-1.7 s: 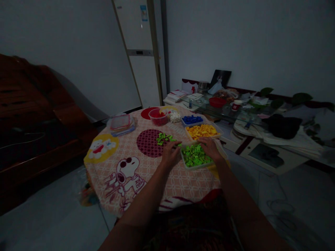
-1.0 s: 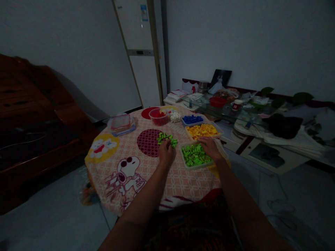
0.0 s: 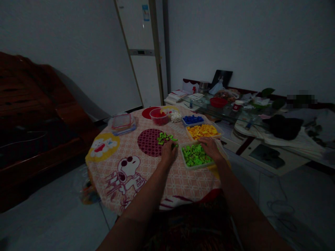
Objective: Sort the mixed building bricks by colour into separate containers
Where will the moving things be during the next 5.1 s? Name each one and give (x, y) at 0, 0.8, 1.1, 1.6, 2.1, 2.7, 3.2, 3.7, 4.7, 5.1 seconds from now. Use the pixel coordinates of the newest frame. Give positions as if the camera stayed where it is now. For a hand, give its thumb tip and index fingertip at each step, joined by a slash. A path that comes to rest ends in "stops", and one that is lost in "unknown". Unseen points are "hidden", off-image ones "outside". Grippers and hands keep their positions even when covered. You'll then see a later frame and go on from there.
small green brick: hidden hidden hidden (174, 148) (174, 148) (183, 148) hidden hidden hidden hidden
left hand: (175, 148)/(176, 146) (178, 145)/(180, 141) (176, 146)/(178, 141) (172, 148)/(176, 146) (170, 147)/(171, 144) (182, 149)/(184, 147) (175, 149)/(175, 144) (172, 146)/(174, 147) (179, 147)/(182, 145) (159, 139)/(160, 136)

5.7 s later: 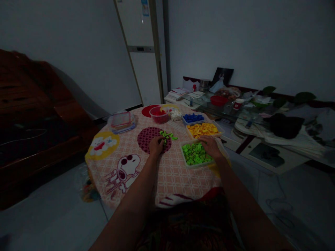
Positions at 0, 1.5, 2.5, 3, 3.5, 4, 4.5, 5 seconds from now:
left hand: (163, 141)/(165, 138) (164, 145)/(163, 139) (172, 144)/(175, 138) (174, 143)/(178, 139) (176, 141)/(177, 142) (174, 144)/(175, 143) (177, 142)/(179, 140) (179, 142)/(180, 139)

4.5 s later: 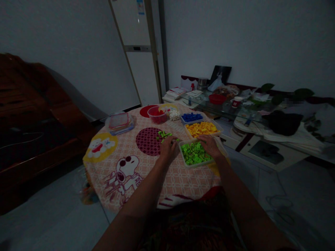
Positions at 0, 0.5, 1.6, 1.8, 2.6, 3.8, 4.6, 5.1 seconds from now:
left hand: (175, 142)/(177, 140) (177, 142)/(179, 139) (166, 142)/(168, 137) (174, 143)/(176, 139) (164, 144)/(164, 139) (179, 143)/(182, 140) (171, 144)/(171, 141) (170, 144)/(171, 141)

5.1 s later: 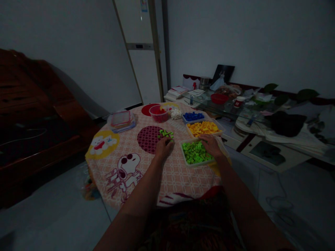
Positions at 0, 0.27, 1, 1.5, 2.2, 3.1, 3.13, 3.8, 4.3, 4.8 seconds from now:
bunch of green bricks: (166, 134) (166, 134) (166, 134) (167, 133) (167, 137) hidden hidden hidden (162, 140) (162, 140)
left hand: (172, 142)/(173, 140) (177, 142)/(178, 139) (172, 142)/(174, 138) (169, 135)/(165, 129) (170, 137)/(171, 137) (171, 139)/(173, 136) (173, 139)/(175, 137) (167, 138)/(168, 133) (161, 138)/(162, 136) (163, 137)/(164, 134)

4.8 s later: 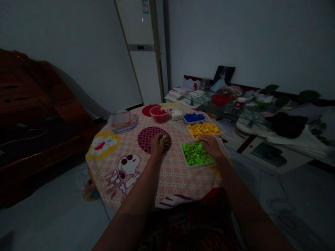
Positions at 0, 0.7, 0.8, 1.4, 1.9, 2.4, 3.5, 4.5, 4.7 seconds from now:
left hand: (163, 138)/(165, 135) (181, 142)/(182, 137) (175, 141)/(176, 136) (167, 144)/(167, 143) (174, 141)/(176, 140) (185, 144)/(188, 141) (172, 139)/(173, 138) unknown

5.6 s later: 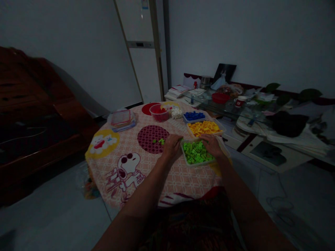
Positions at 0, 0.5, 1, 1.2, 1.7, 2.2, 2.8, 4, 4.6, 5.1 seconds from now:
left hand: (179, 141)/(183, 138) (172, 138)/(174, 134) (156, 143)/(156, 139) (155, 143)/(156, 139) (166, 140)/(168, 137) (184, 143)/(187, 138) (160, 142)/(163, 138) (181, 142)/(186, 138) (165, 144)/(165, 140) (165, 141)/(165, 136)

